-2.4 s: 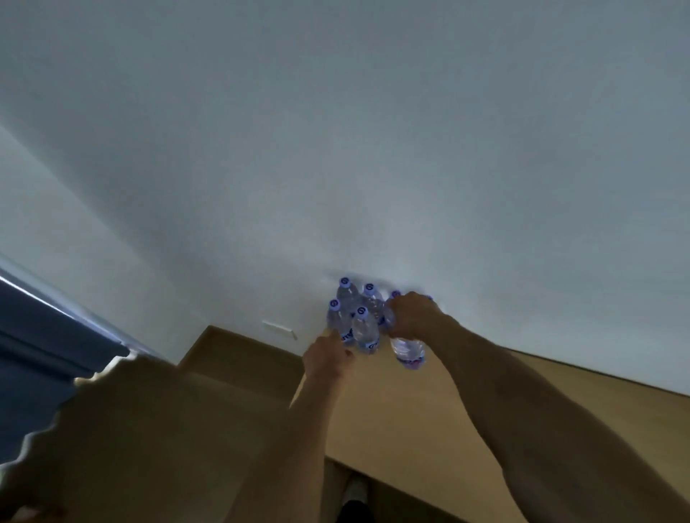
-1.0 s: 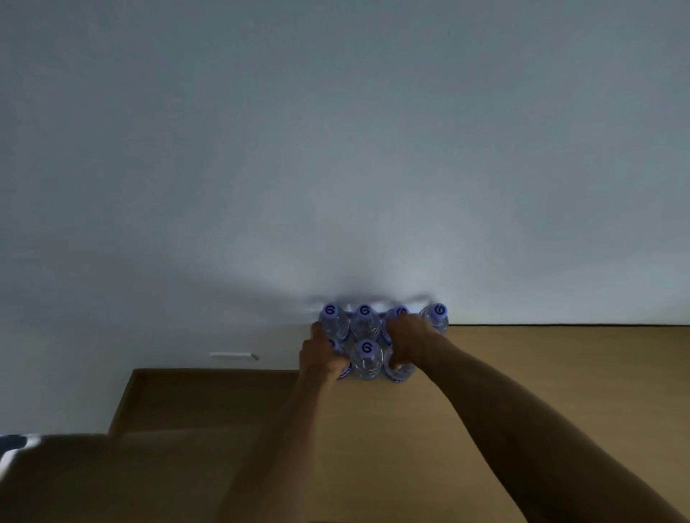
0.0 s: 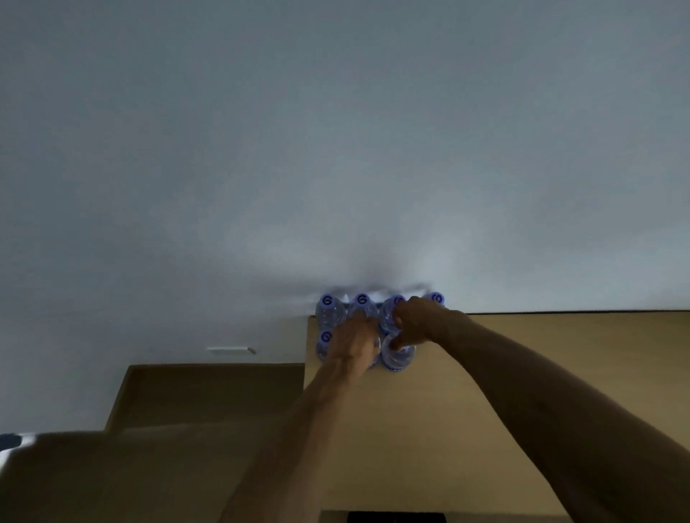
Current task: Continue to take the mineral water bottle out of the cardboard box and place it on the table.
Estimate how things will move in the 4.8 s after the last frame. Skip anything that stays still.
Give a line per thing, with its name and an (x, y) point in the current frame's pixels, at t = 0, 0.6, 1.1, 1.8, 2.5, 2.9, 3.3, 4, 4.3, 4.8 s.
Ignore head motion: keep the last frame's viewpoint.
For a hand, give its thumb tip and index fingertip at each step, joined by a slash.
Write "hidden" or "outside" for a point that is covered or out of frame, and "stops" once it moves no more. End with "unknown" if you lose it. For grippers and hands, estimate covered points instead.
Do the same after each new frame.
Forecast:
left hand: (374, 338)/(374, 318) (405, 347)/(392, 308) (409, 345)/(396, 325) (410, 339)/(399, 311) (418, 298)/(410, 279) (544, 310)/(545, 285) outside outside outside outside
right hand: (391, 346)/(401, 330) (400, 309)/(397, 301) (404, 311)/(399, 298) (440, 302)/(435, 298) (460, 301)/(457, 287) (636, 342)/(622, 330) outside outside unknown

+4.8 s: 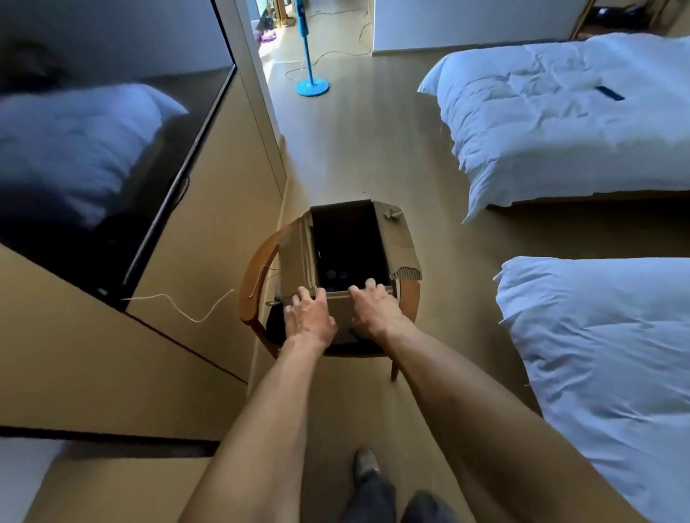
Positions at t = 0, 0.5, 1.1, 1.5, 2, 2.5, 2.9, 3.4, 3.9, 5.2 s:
clear water bottle with blue cap: hidden hidden hidden hidden hidden hidden hidden (342, 251) (248, 283) hidden
left hand: (326, 316)/(319, 291) (320, 261)/(312, 242) (321, 266)/(315, 245) (319, 266)/(314, 248) (319, 268)/(315, 251) (320, 268)/(315, 252) (322, 264)/(315, 246) (299, 267)/(291, 245) (200, 322)/(179, 322) unknown
right hand: (358, 315)/(355, 291) (335, 265)/(337, 255) (349, 282)/(351, 279) (339, 278)/(339, 271) (338, 281)/(338, 279) (341, 279)/(340, 276) (343, 266)/(342, 259) (333, 232)/(335, 238) (227, 235)/(248, 248) unknown

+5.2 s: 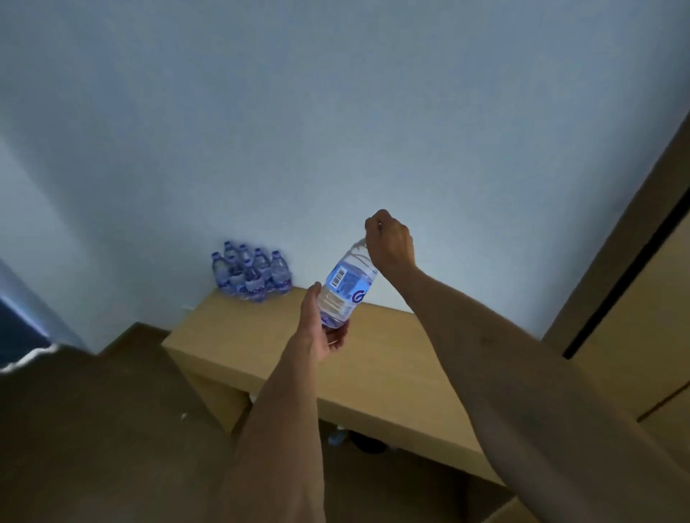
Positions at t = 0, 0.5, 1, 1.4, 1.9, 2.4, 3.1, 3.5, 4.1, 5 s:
clear water bottle with blue cap: (348, 283) (194, 254) (180, 235) (198, 210) (203, 197) (181, 189) (203, 218) (237, 240) (240, 237) (244, 244)
left hand: (320, 284)/(348, 309) (212, 282)/(226, 292) (204, 263)/(224, 277) (208, 240)/(230, 252) (228, 236)/(235, 238) (227, 233)/(223, 228) (237, 257)/(238, 256) (236, 255)/(241, 252) (252, 262)/(256, 262) (240, 244)/(230, 259)
right hand: (375, 222)/(372, 234) (247, 218)/(251, 228) (222, 207)/(231, 219) (213, 193)/(221, 200) (238, 189)/(239, 190) (231, 188)/(239, 190) (247, 243)/(247, 239) (260, 261)/(262, 260) (258, 257)/(266, 259) (277, 246)/(284, 262)

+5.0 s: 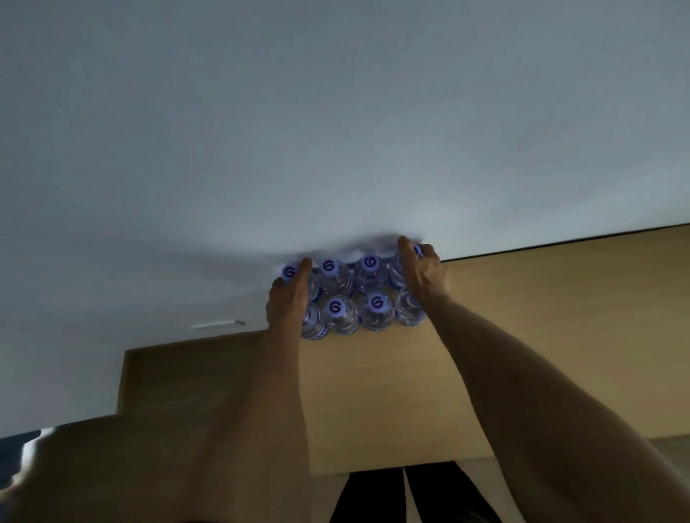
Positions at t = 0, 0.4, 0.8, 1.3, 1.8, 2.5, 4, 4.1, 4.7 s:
left hand: (307, 258)/(288, 283) (305, 253)/(289, 276) (321, 264)/(304, 259) (347, 275)/(339, 263) (305, 273)/(280, 266) (289, 267)/(274, 294) (346, 278)/(325, 260) (344, 267)/(331, 262) (462, 232)/(452, 220)
right hand: (404, 238)/(413, 253) (401, 236)/(412, 250) (389, 242)/(399, 240) (353, 266)/(357, 260) (389, 260)/(392, 251) (405, 246)/(421, 258) (382, 262)/(391, 254) (381, 259)/(387, 245) (523, 251)/(521, 241)

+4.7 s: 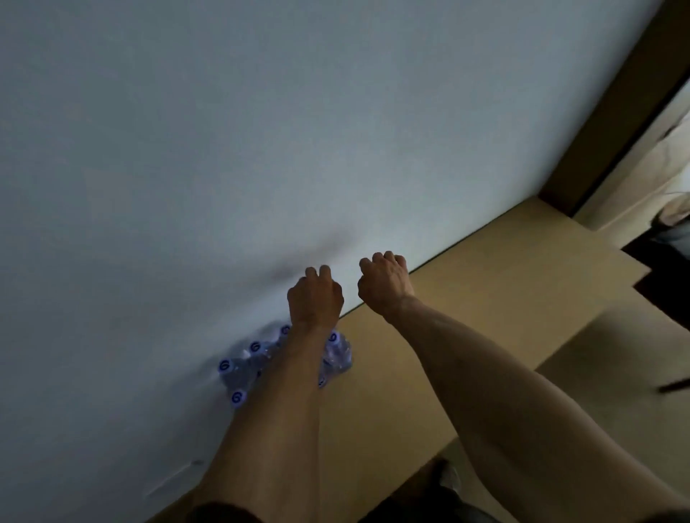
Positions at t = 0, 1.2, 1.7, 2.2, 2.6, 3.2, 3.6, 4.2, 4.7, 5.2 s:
left hand: (329, 280)/(323, 275) outside outside outside outside outside outside outside outside outside
right hand: (368, 277)/(368, 272) outside outside outside outside outside outside outside outside outside

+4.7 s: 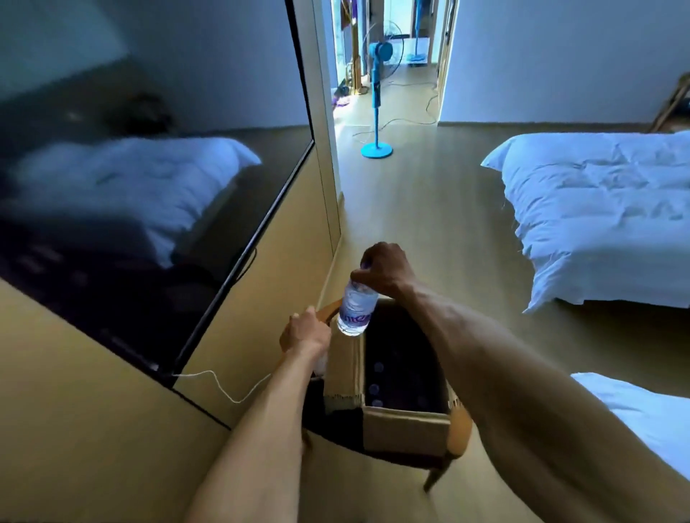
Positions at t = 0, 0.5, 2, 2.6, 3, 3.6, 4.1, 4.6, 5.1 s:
clear water bottle with blue cap: (358, 303) (210, 385) hidden hidden hidden hidden hidden hidden hidden
left hand: (317, 320)/(314, 316) (185, 430)/(224, 400) unknown
right hand: (354, 275)/(364, 274) (201, 345)/(212, 350) unknown

